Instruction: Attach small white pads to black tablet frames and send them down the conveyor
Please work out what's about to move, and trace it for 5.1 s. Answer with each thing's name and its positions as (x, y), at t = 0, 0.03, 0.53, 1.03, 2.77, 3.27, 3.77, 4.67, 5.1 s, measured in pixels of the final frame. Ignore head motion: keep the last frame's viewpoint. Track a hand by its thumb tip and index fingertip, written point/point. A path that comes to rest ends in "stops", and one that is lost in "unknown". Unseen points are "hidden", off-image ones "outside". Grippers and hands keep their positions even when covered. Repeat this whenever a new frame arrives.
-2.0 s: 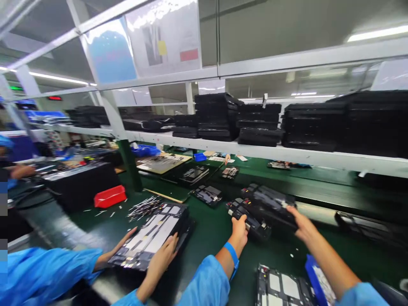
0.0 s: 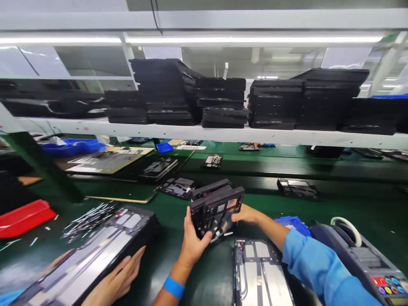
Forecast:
stack of black tablet frames: (216, 212) (217, 212) (213, 205) (220, 208) (386, 95) hidden hidden hidden hidden
right hand: (233, 220)/(219, 216) (232, 221)/(219, 217) (226, 218)/(219, 201) (239, 212)/(231, 196) outside unknown

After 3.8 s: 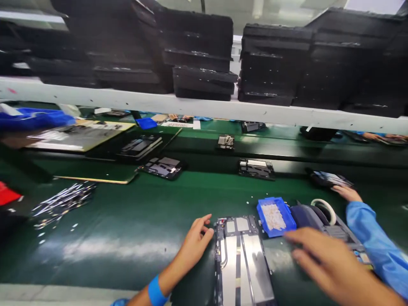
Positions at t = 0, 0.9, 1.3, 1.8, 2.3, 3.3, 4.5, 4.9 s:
left hand: (209, 227)/(211, 215) (219, 226)/(223, 232) (221, 234)/(222, 229) (220, 233)/(222, 234) (227, 238)/(229, 235) (222, 231)/(219, 234) (212, 228)/(216, 226) (216, 230)/(223, 225)
right hand: (297, 244)/(289, 231) (251, 240)/(243, 229) (227, 229)/(225, 228) (225, 232)/(223, 233) unknown

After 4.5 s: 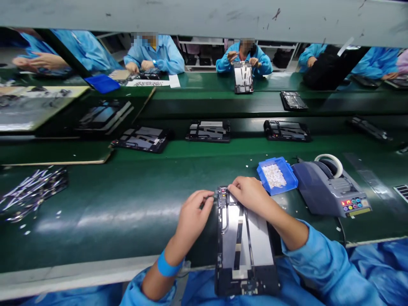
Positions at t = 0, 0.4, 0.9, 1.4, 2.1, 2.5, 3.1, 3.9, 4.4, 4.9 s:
small piece of tape: hidden hidden hidden hidden (347, 212) (275, 210) (227, 193) hidden hidden hidden
left hand: (211, 198)/(215, 196) (216, 200)/(223, 194) (215, 201)/(222, 196) (220, 189)/(223, 187) (229, 187)/(222, 186) (254, 214)/(252, 207) (221, 196)/(218, 200) (224, 190)/(224, 195) stops
right hand: (232, 186)/(232, 192) (230, 189)/(232, 196) (229, 189)/(231, 193) (233, 201)/(224, 197) (353, 210)/(351, 216) (280, 213)/(277, 218) (240, 196)/(232, 193) stops

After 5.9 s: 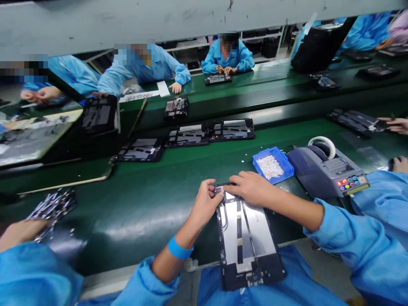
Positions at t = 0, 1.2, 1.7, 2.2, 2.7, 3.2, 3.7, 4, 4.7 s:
black tablet frame with silver panel: (232, 130) (227, 130) (227, 146) (245, 236) (247, 232) stops
right hand: (236, 191)/(224, 189) (238, 123)/(241, 124) (249, 171)/(247, 161) unknown

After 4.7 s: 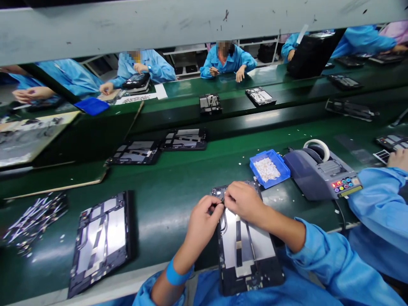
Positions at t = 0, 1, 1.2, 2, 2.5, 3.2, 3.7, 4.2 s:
black tablet frame with silver panel: (246, 238) (246, 236) (246, 237) (244, 239) (245, 238) (244, 238) (242, 223) hidden
small piece of tape: hidden hidden hidden hidden hidden hidden (357, 193) (320, 200)
left hand: (220, 205)/(221, 207) (218, 207)/(220, 210) (218, 204)/(216, 207) (210, 203)/(215, 197) (211, 203)/(219, 194) (215, 190)/(216, 188) (225, 186)/(218, 187) unknown
right hand: (231, 193)/(230, 199) (226, 200)/(224, 205) (259, 176)/(258, 181) (225, 189)/(227, 197) (224, 190)/(228, 195) (242, 196)/(230, 193) (350, 197)/(348, 201) (322, 203)/(320, 208)

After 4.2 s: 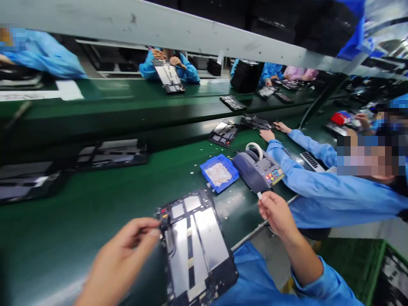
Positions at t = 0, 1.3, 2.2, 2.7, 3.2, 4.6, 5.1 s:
black tablet frame with silver panel: hidden (209, 256) (204, 261) (204, 261) (205, 260) (201, 249) (201, 249)
black tablet frame with silver panel: (224, 133) (224, 133) (224, 133) (224, 133) (224, 133) hidden (178, 172)
right hand: (260, 197)/(261, 202) (182, 210)/(172, 209) (184, 211)/(177, 209) stops

